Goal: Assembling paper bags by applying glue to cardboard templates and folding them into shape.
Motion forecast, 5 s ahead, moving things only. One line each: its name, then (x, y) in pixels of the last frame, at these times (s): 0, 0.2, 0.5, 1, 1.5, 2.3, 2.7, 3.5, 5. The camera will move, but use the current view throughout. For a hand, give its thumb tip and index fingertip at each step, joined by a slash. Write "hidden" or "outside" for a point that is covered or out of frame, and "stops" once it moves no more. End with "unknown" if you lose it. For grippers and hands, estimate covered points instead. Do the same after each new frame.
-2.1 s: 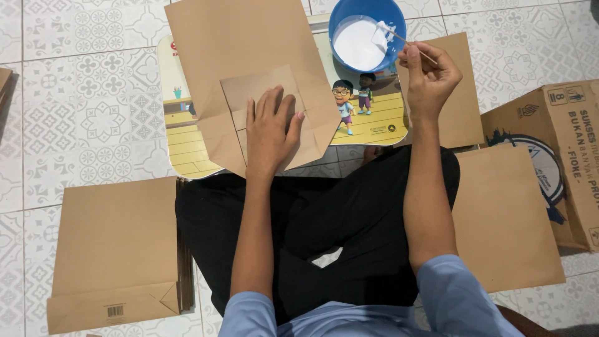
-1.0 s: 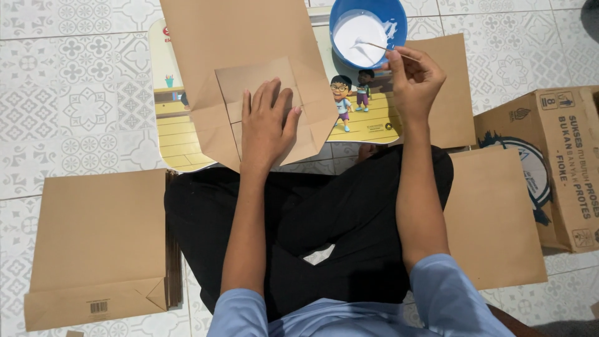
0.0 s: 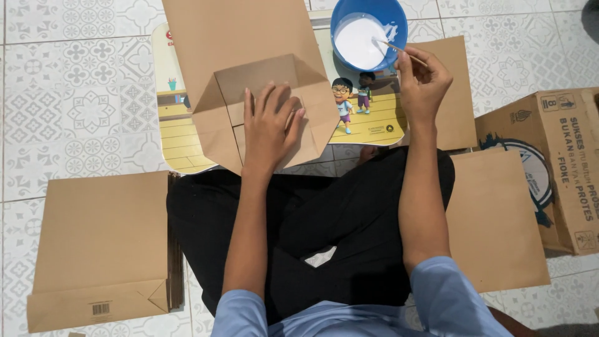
brown paper bag with open bottom flaps: (253, 66) (253, 66) (255, 72) (259, 72) (265, 79) stops
thin wooden glue brush: (402, 52) (404, 50) (419, 45) (389, 84) (327, 136) (321, 139) (320, 140) (325, 138) (338, 133)
left hand: (301, 113)/(296, 105) (288, 120)/(284, 103) (240, 166)/(225, 126) (266, 142)/(249, 114) (269, 151)/(254, 113) stops
right hand: (399, 56)/(403, 49) (404, 54)/(408, 48) (420, 50)/(426, 45) (396, 83)/(397, 79) (335, 135)/(338, 130) (327, 138)/(330, 133) (326, 140)/(329, 134) (333, 138)/(335, 131) (342, 133)/(345, 127)

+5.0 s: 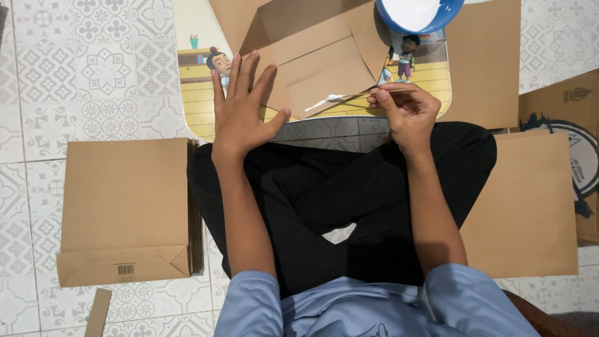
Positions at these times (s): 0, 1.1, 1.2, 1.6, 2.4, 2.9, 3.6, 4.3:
brown paper bag with open bottom flaps: (287, 19) (287, 18) (287, 18) (287, 19) (286, 18) (244, 22) stops
thin wooden glue brush: (372, 94) (384, 89) (385, 89) (392, 86) (422, 77) (368, 87) (332, 99) (354, 84)
left hand: (287, 115)/(273, 66) (286, 116)/(272, 67) (286, 116)/(272, 66) (286, 115)/(272, 66) (287, 115)/(270, 70) (276, 107)/(245, 75) stops
right hand: (377, 93)/(381, 86) (389, 88)/(396, 82) (392, 88)/(397, 82) (399, 86)/(405, 80) (434, 77)/(443, 70) (384, 87)/(394, 83) (339, 101)/(346, 94) (361, 86)/(369, 82)

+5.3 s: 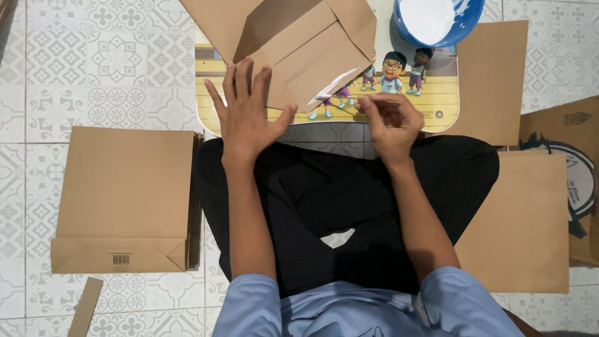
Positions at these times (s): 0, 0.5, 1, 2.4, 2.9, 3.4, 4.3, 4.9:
brown paper bag with open bottom flaps: (271, 19) (273, 14) (270, 12) (273, 7) (274, 5) outside (284, 7) (298, 13)
thin wooden glue brush: (359, 99) (383, 82) (390, 77) (388, 81) (378, 87) (397, 74) outside (493, 6)
left hand: (295, 107)/(265, 70) (295, 106)/(266, 69) (294, 106)/(264, 68) (295, 107)/(268, 70) (295, 110)/(269, 70) (296, 108)/(269, 69) (280, 108)/(268, 88) (284, 116)/(270, 60)
right hand: (363, 100)/(373, 94) (389, 84)/(399, 83) (394, 82)/(404, 80) (393, 79)/(403, 79) (383, 81)/(392, 81) (398, 74)/(408, 75) outside (497, 2)/outside

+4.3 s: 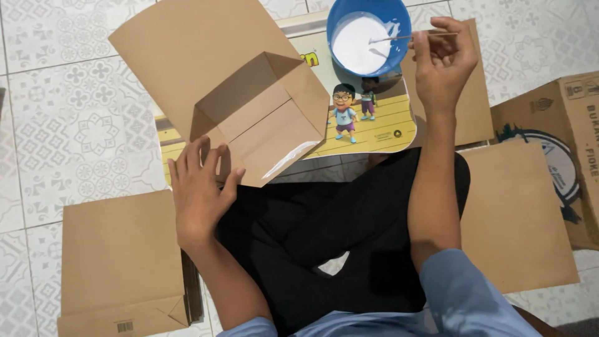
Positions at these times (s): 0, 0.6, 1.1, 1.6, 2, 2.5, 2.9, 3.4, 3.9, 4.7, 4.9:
brown paper bag with open bottom flaps: (223, 81) (237, 83) (244, 98) (256, 98) (260, 106) (264, 105) (262, 106) (258, 113) stops
thin wooden glue brush: (412, 37) (409, 43) (421, 42) (417, 43) (402, 52) (422, 46) (392, 54) (282, 148) (279, 153) (282, 143) (281, 151)
left hand: (239, 169)/(224, 152) (245, 174)/(220, 128) (254, 171)/(236, 138) (270, 169)/(248, 132) (275, 179)/(250, 138) (274, 181)/(250, 145) (271, 183)/(248, 144) (274, 195)/(247, 146) stops
right hand: (416, 34)/(433, 21) (412, 39)/(424, 34) (430, 37)/(443, 36) (425, 41)/(440, 41) (411, 47)/(426, 46) (427, 43)/(441, 43) (404, 51)/(421, 48) (291, 148)/(297, 140) (286, 153)/(289, 145) (289, 144)/(293, 136) (288, 150)/(291, 143)

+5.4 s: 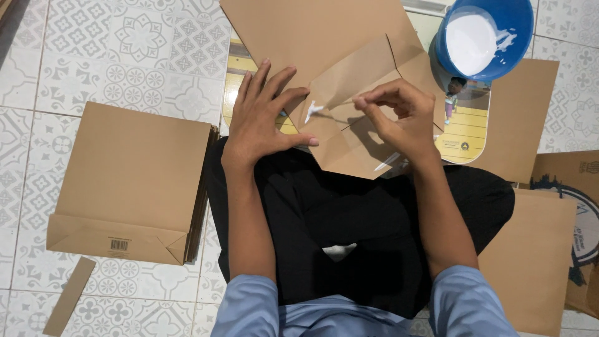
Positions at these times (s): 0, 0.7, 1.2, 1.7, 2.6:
thin wooden glue brush: (353, 102) (352, 99) (350, 102) (352, 97) (429, 55)
left hand: (320, 153)/(306, 93) (320, 153)/(305, 92) (320, 153)/(305, 93) (319, 153)/(306, 93) (306, 147)/(294, 94)
right hand: (360, 104)/(368, 97) (358, 102)/(367, 96) (354, 104)/(364, 99) (358, 100)/(366, 93) (447, 59)/(470, 55)

